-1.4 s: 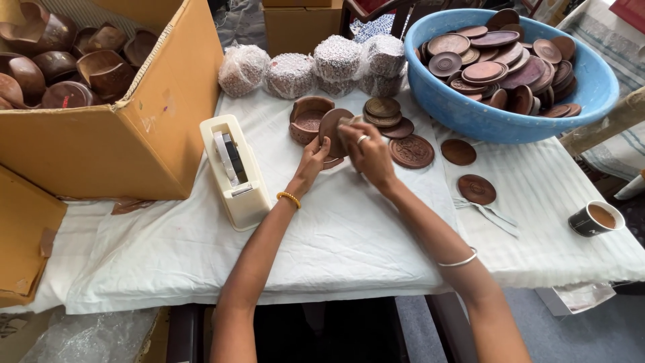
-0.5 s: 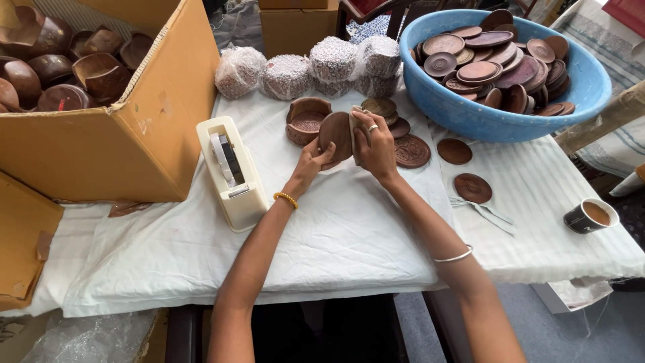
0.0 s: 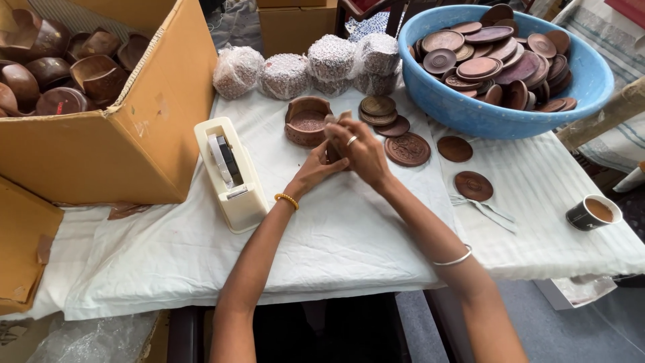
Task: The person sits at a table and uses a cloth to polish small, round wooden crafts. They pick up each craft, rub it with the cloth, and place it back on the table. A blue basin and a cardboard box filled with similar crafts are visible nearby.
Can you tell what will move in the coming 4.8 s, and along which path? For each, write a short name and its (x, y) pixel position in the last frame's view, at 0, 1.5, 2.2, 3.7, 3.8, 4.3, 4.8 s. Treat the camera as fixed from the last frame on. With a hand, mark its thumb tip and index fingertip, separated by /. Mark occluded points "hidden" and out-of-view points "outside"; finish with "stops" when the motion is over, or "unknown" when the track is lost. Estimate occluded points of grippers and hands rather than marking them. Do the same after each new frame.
small beige polishing cloth: (337, 123) (347, 117) (346, 117) (343, 132) (352, 141) (332, 129) (355, 146)
left hand: (345, 159)/(341, 136) (346, 161)/(344, 139) (344, 160)/(344, 138) (341, 157)/(338, 140) (341, 156)/(337, 140) (336, 158)/(332, 157) (342, 155)/(338, 142)
right hand: (335, 139)/(330, 127) (345, 133)/(341, 122) (343, 134)/(340, 122) (348, 131)/(340, 122) (355, 129)/(348, 124) (334, 153)/(321, 140) (356, 133)/(352, 125)

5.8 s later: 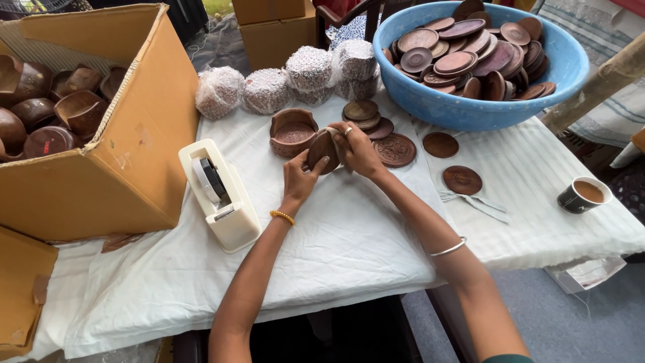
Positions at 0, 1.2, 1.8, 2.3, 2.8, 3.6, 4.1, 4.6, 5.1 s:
round dark wooden coaster: (324, 151) (316, 161) (315, 159) (318, 149) (310, 140) (321, 154) (354, 119) (353, 136) (358, 127)
small beige polishing cloth: (336, 141) (307, 149) (316, 145) (334, 152) (322, 168) (324, 135) (346, 113) (350, 133) (362, 131)
left hand: (328, 159)/(322, 150) (322, 162)/(318, 160) (322, 158)/(317, 146) (322, 157)/(318, 148) (301, 145)/(302, 142) (321, 157)/(321, 148) (316, 151)/(304, 129) (334, 168)/(327, 144) (342, 165)/(334, 148)
right hand: (336, 135)/(330, 128) (316, 158)/(302, 144) (329, 148)/(317, 137) (335, 136)/(328, 131) (328, 146)/(324, 145) (329, 142)/(324, 130) (356, 122)/(349, 111) (359, 141)/(348, 128) (346, 151)/(364, 121)

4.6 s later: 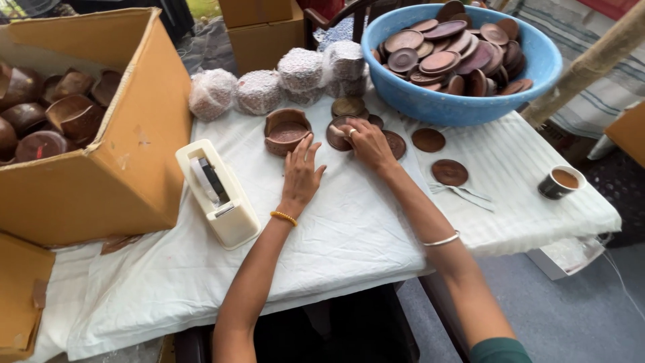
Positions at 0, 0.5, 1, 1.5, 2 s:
round dark wooden coaster: (344, 133) (348, 124) (345, 109) (296, 132) (313, 142)
small beige polishing cloth: (340, 130) (352, 128) (352, 122) (296, 157) (322, 131)
left hand: (325, 166)/(318, 142) (333, 164)/(325, 146) (331, 145)/(321, 136) (258, 129)/(300, 110) (285, 131)/(321, 122)
right hand: (350, 138)/(338, 125) (336, 149)/(354, 118) (337, 131)/(359, 114) (298, 176)/(288, 147) (323, 131)/(324, 106)

